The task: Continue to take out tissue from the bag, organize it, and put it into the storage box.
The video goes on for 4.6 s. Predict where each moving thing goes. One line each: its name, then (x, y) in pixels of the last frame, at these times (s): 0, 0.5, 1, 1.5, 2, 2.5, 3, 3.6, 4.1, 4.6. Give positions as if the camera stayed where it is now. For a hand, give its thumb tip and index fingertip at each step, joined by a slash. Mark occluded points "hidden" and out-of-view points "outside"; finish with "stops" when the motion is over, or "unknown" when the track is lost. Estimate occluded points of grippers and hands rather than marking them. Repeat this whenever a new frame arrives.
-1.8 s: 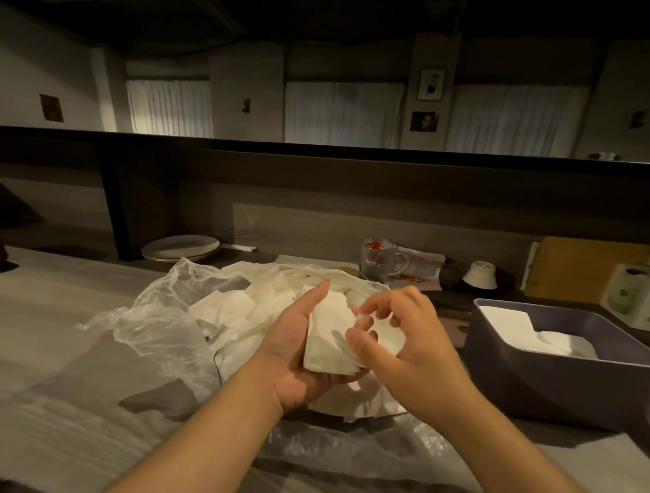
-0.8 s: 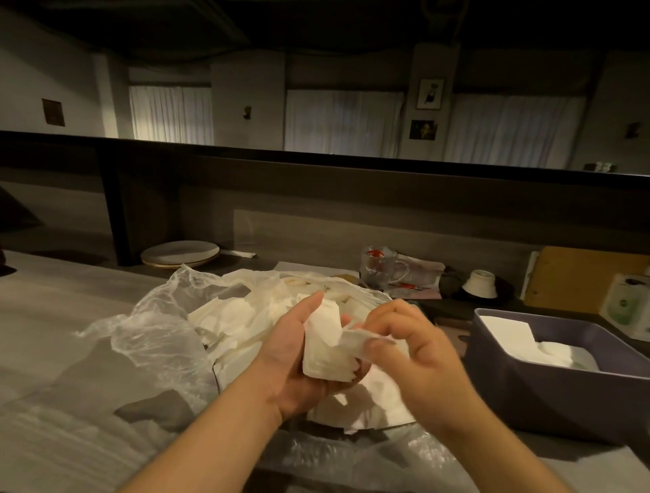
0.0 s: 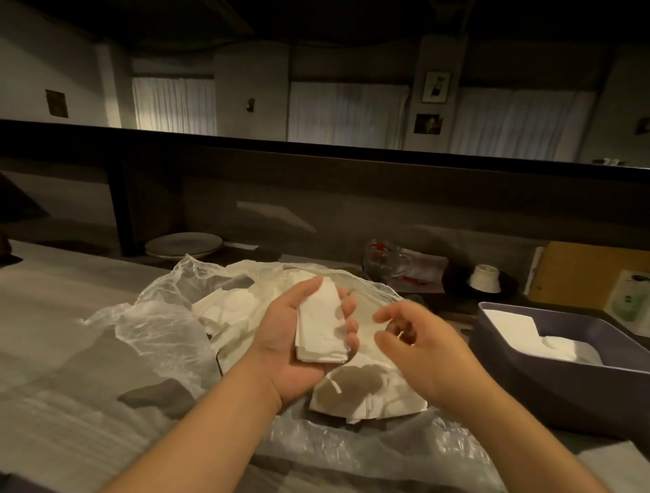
stack of white folded tissues: (322, 323) (314, 322) (312, 323) (310, 322) (309, 322) (322, 334) (347, 362) (318, 325) (320, 329) (325, 352)
white folded tissue: (355, 389) (335, 382) (328, 378) (327, 377) (341, 389) (363, 366) (355, 364) hidden hidden hidden
white folded tissue: hidden hidden hidden hidden hidden hidden hidden (348, 391) (342, 380) (363, 351)
left hand: (331, 283)/(356, 294) (322, 282)/(346, 290) (321, 283)/(340, 290) (317, 282)/(335, 287) (317, 282)/(335, 287) (343, 294)/(364, 308) (389, 323)/(405, 341) (328, 284)/(341, 286) (336, 292)/(346, 293) (357, 295)/(387, 323)
right hand: (372, 332)/(370, 316) (342, 381)/(331, 369) (336, 365)/(331, 365) (329, 366)/(323, 374) (340, 398)/(324, 375) (361, 325)/(355, 328) (369, 309)/(365, 288) (343, 421)/(335, 384) (347, 372)/(337, 382) (370, 314)/(361, 316)

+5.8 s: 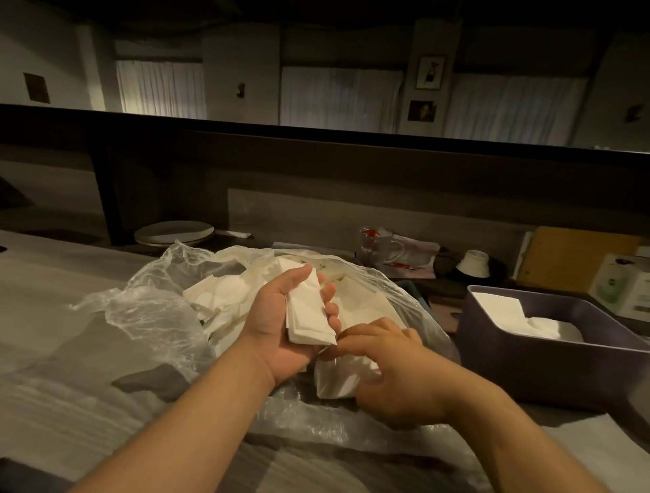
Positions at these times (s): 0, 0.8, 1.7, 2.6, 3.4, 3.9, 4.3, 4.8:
stack of white folded tissues: (308, 311) (305, 309) (307, 311) (312, 343) (311, 315) stops
white folded tissue: (340, 375) (337, 367) (333, 370) (343, 343) hidden hidden hidden hidden
white folded tissue: hidden hidden (390, 375) (390, 375) (377, 372) (380, 371) (376, 368) (377, 356)
left hand: (319, 270)/(333, 275) (318, 270)/(332, 274) (323, 275)/(333, 273) (354, 297)/(371, 309) (327, 277)/(344, 283) (331, 279)/(344, 281) stops
right hand: (352, 383)/(316, 348) (337, 371)/(327, 363) (374, 308)/(385, 294) (359, 304)/(352, 299) (376, 396)/(356, 359) (386, 404)/(360, 364) (380, 350)/(361, 344) (383, 352)/(357, 322)

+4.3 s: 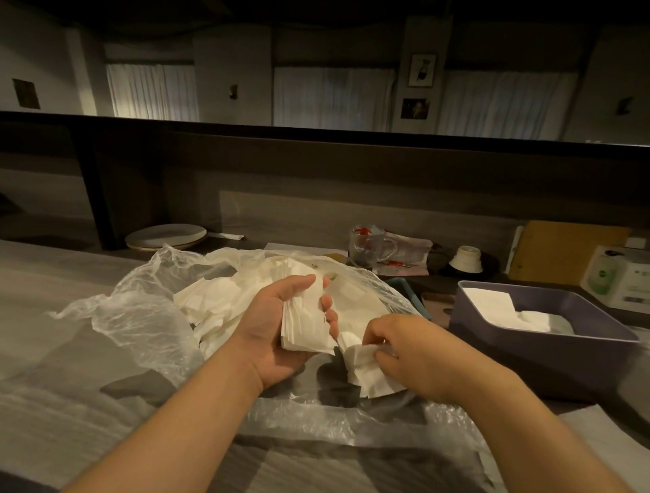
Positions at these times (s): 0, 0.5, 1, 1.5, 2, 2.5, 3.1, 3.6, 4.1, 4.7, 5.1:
stack of white folded tissues: (306, 318) (306, 317) (323, 341) (322, 350) (330, 358) (330, 363) (462, 366) (580, 410) (579, 416) (582, 423) (587, 425)
white folded tissue: (370, 368) (370, 356) (391, 349) (337, 343) (335, 356) hidden hidden hidden hidden hidden hidden
left hand: (322, 282)/(337, 281) (321, 284)/(339, 285) (346, 301)/(364, 301) (330, 273)/(373, 311) (368, 322)/(383, 325) (352, 369)/(387, 341) (450, 375)/(449, 338) (582, 450)/(549, 360) (560, 426)/(542, 360) (562, 428)/(545, 362) (565, 428)/(556, 383)
right hand: (375, 350)/(355, 344) (378, 351)/(351, 322) (377, 317)/(374, 340) (348, 307)/(341, 301) (343, 315)/(344, 311) (340, 329)/(336, 300) (476, 368)/(474, 339) (580, 432)/(574, 352) (581, 430)/(574, 374) (579, 429)/(572, 387) (574, 439)/(571, 398)

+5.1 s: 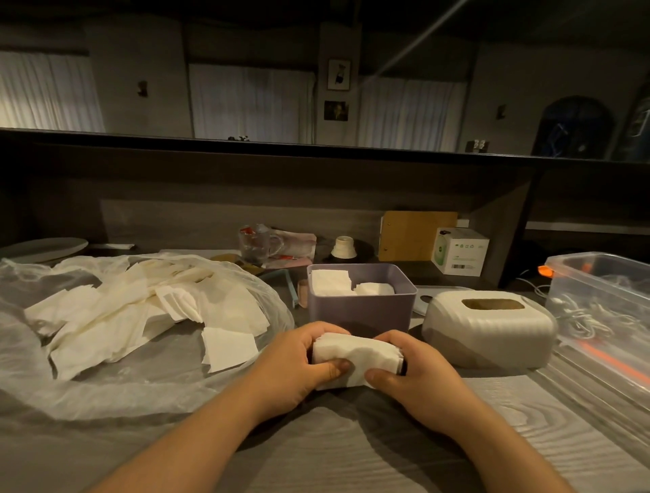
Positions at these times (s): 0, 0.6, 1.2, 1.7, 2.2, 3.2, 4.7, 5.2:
stack of white folded tissues: (356, 358) (375, 284) (377, 248) (379, 265) (365, 276) (369, 283) stops
left hand: (351, 364)/(351, 333) (372, 290)/(361, 274) (379, 260)/(369, 258) (379, 283)/(368, 280) (362, 287)/(362, 286) (337, 224)/(343, 227) (220, 312)/(227, 288) (238, 319)/(220, 281)
right hand: (362, 371)/(364, 343) (386, 274)/(388, 258) (384, 224)/(396, 215) (381, 260)/(388, 245) (371, 286)/(365, 271) (362, 239)/(356, 234) (236, 326)/(249, 314) (250, 308)/(246, 308)

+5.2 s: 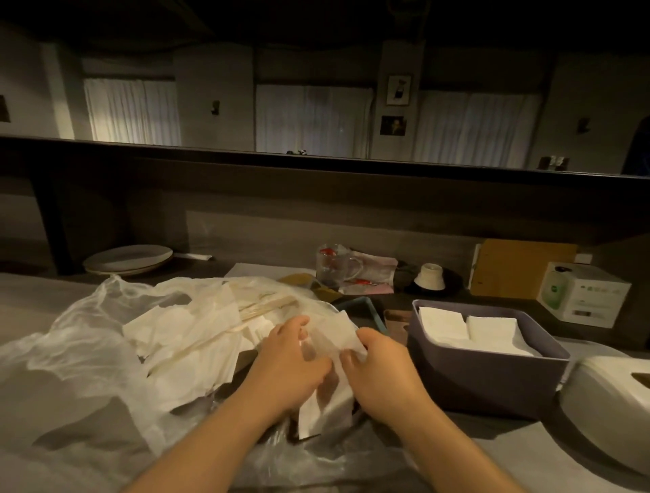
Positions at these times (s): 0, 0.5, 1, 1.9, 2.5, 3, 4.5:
bunch of white folded tissues: (329, 374) (331, 349) (311, 335) (313, 356) (297, 348) (297, 353) (313, 338)
left hand: (332, 358)/(310, 310) (341, 335)/(323, 322) (304, 309)/(303, 308) (314, 306)/(342, 318) (274, 298)/(301, 297) (270, 298)/(297, 292) (298, 303)/(337, 300)
right hand: (345, 346)/(339, 345) (354, 316)/(351, 309) (333, 318)/(328, 323) (323, 346)/(319, 359) (310, 354)/(317, 355) (305, 354)/(314, 356) (323, 322)/(335, 305)

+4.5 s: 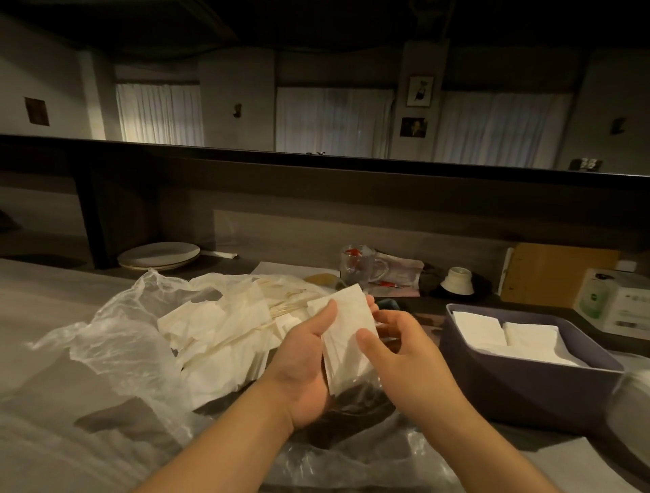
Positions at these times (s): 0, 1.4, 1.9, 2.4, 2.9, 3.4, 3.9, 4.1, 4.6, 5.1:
bunch of white folded tissues: (346, 337) (361, 324) (362, 356) (361, 356) (355, 385) (345, 375) (345, 375) (344, 372) (347, 375) (344, 381)
left hand: (330, 301)/(370, 301) (366, 334)/(346, 305) (359, 376)/(366, 329) (361, 364)/(359, 322) (374, 368)/(390, 361) (382, 381)/(393, 378) (372, 363)/(396, 365) (359, 353)/(396, 351) (361, 376)/(396, 372) (362, 383)/(394, 383)
right hand: (357, 322)/(367, 305) (377, 341)/(380, 327) (364, 362)/(369, 312) (378, 366)/(368, 334) (369, 357)/(357, 316) (353, 345)/(357, 323) (357, 343)/(362, 331) (365, 341)/(362, 332) (366, 333)/(357, 323) (356, 342)/(352, 327)

